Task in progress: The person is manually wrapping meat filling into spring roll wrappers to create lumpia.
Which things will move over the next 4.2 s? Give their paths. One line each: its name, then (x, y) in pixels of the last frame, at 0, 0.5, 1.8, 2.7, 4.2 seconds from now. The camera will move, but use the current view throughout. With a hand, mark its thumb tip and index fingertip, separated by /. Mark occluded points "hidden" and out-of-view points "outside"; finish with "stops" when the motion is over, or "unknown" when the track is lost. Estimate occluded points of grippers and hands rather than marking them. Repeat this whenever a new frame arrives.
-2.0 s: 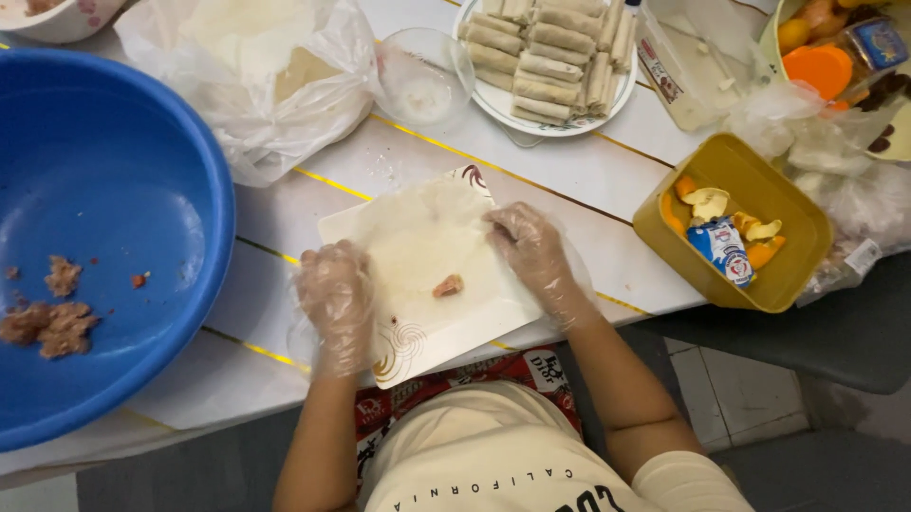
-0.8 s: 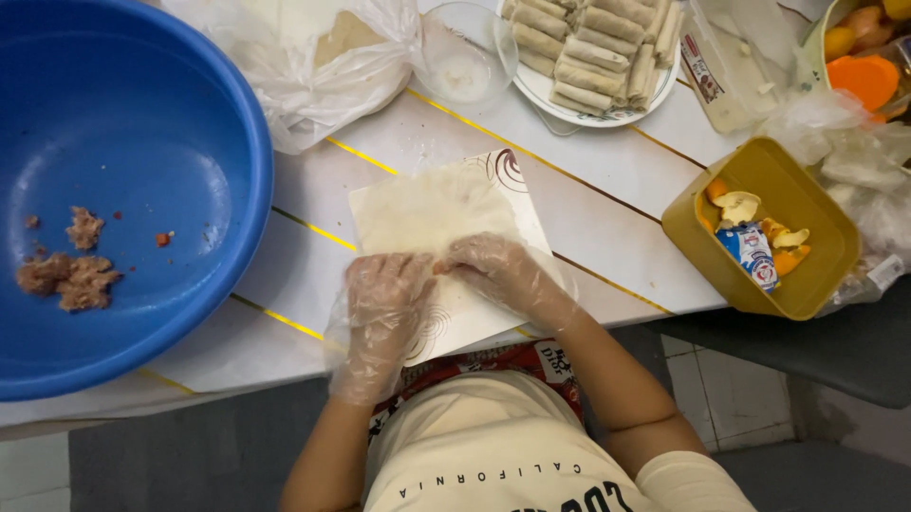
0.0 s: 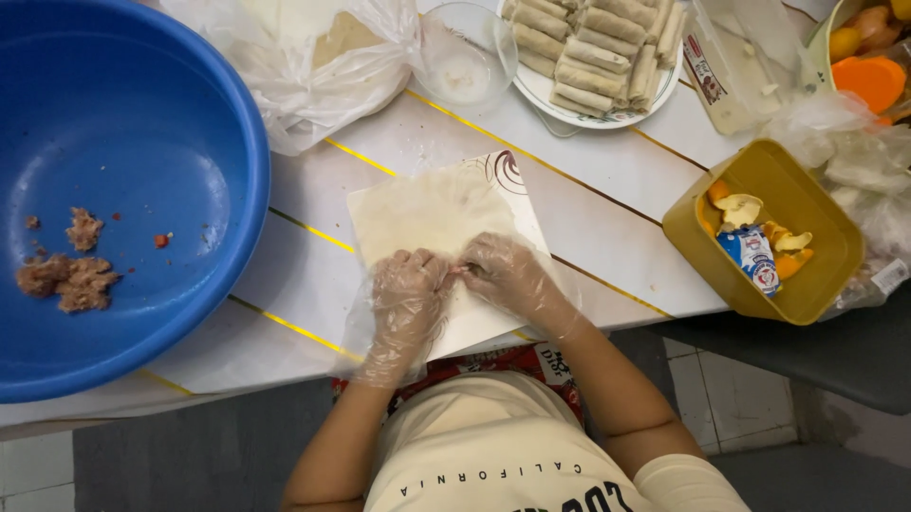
left hand: (455, 270)/(444, 273) (455, 272)/(453, 271) (431, 283)/(427, 279) (443, 283)/(445, 279) (440, 284)/(447, 272)
right hand: (458, 273)/(459, 267) (471, 282)/(462, 270) (170, 199)/(167, 194) (467, 279)/(465, 271) (461, 288)/(457, 266)

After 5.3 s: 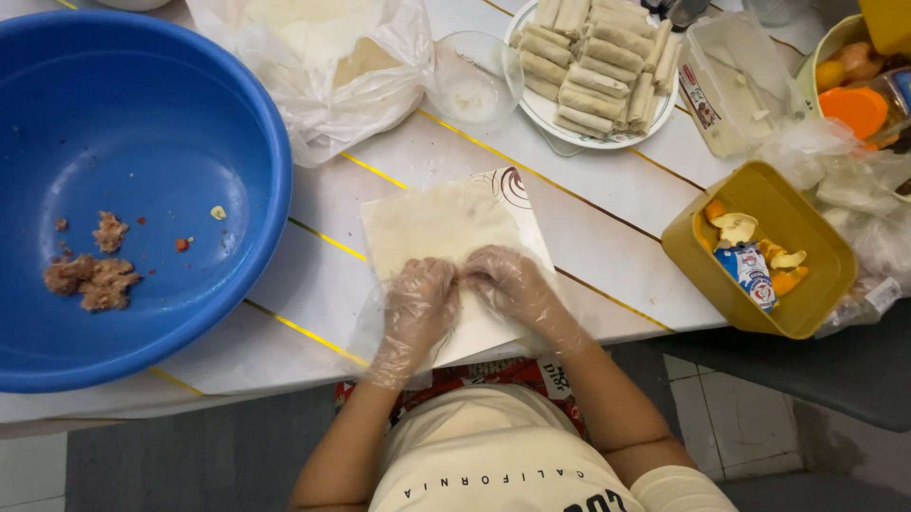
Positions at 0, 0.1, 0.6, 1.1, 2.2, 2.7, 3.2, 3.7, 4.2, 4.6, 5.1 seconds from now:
left hand: (457, 290)/(456, 282) (461, 292)/(453, 281) (454, 289)/(452, 283) (453, 283)/(456, 281) (445, 285)/(448, 281) (448, 286)/(453, 280) (447, 289)/(446, 285) (460, 288)/(457, 273) (449, 283)/(454, 269) (447, 274)/(450, 263) (452, 276)/(453, 270)

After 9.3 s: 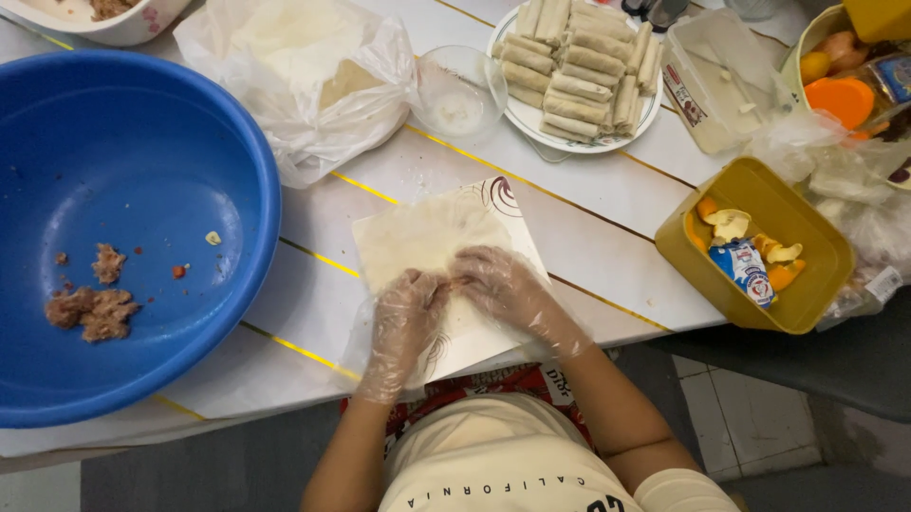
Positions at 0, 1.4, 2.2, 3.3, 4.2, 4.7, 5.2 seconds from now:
left hand: (447, 290)/(447, 282) (372, 283)/(365, 273) (432, 296)/(439, 286) (418, 298)/(439, 266) (421, 314)/(433, 270) (420, 321)/(436, 279) (419, 322)/(435, 280)
right hand: (460, 292)/(450, 274) (389, 319)/(379, 296) (460, 280)/(451, 250) (448, 268)/(432, 267) (433, 258)/(392, 229) (463, 250)/(423, 233) (467, 262)/(431, 245)

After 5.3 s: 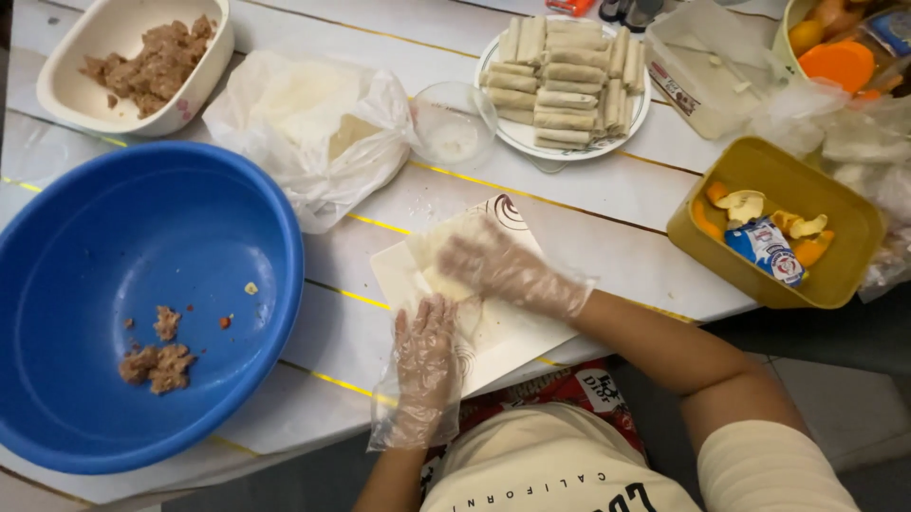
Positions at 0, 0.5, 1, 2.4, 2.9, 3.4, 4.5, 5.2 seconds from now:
left hand: (443, 347)/(455, 304) (445, 342)/(455, 310) (445, 342)/(454, 307) (440, 342)/(452, 312) (435, 329)/(449, 299) (451, 325)/(459, 311) (438, 337)/(458, 305) (441, 335)/(458, 304)
right hand: (475, 285)/(435, 267) (478, 294)/(440, 289) (481, 249)/(489, 224) (456, 301)/(443, 291) (481, 281)/(462, 274) (498, 268)/(451, 256) (510, 290)/(470, 279) (461, 268)/(427, 258)

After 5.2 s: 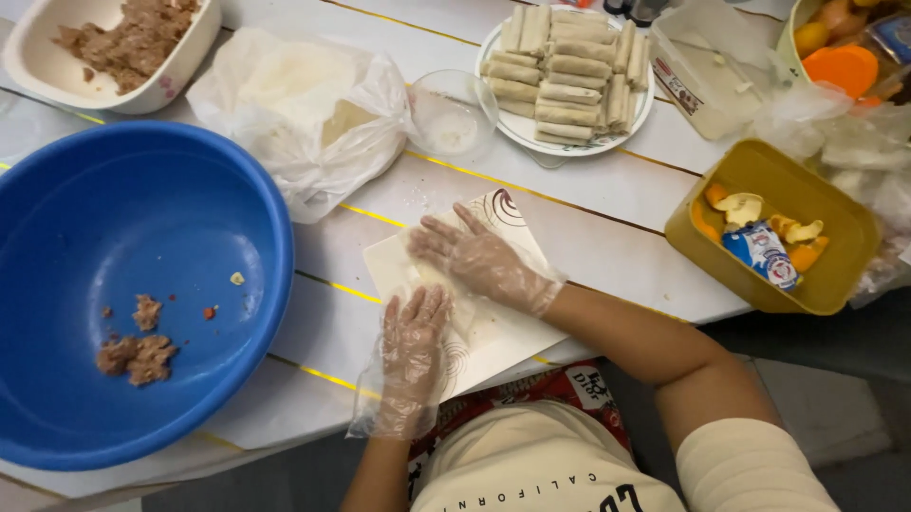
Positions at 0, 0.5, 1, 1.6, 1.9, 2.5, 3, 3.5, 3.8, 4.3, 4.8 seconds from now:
right hand: (455, 264)/(420, 253) (501, 273)/(452, 264) (505, 281)/(459, 265) (444, 163)/(451, 144) (468, 191)/(449, 173) (488, 267)/(450, 270) (476, 241)/(451, 234) (453, 240)/(412, 238) (464, 255)/(414, 254) (482, 304)/(454, 287) (497, 301)/(470, 295)

